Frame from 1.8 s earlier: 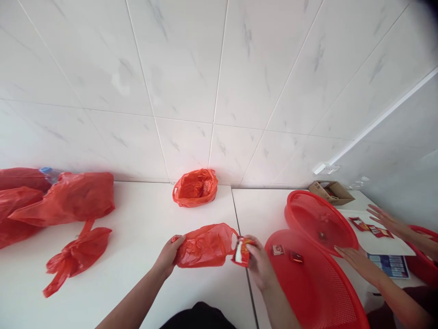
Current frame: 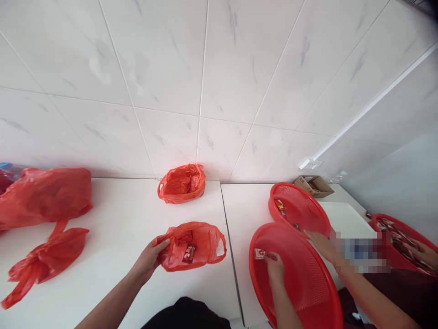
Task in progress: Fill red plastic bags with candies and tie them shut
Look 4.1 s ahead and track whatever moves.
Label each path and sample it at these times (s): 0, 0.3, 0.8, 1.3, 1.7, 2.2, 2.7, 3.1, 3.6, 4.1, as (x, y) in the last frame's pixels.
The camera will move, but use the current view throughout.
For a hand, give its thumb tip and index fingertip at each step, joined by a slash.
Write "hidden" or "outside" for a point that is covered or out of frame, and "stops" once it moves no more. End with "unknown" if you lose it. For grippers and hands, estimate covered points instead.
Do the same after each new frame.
red plastic bag: (192, 247) (192, 247) (189, 250) (188, 248) (188, 247) (185, 235) (174, 271) (187, 246) (179, 254) (179, 245)
small white and red candy packet: hidden (258, 246) (207, 241) (177, 248) (175, 247) hidden hidden hidden hidden hidden
left hand: (172, 239)/(173, 237) (173, 239)/(174, 239) (170, 243)/(172, 241) (164, 239)/(165, 232) (158, 239)/(155, 227) (154, 231)/(157, 229) (172, 242)/(183, 233) (182, 246)/(189, 244) (177, 225)/(174, 233) (174, 235)/(172, 239)

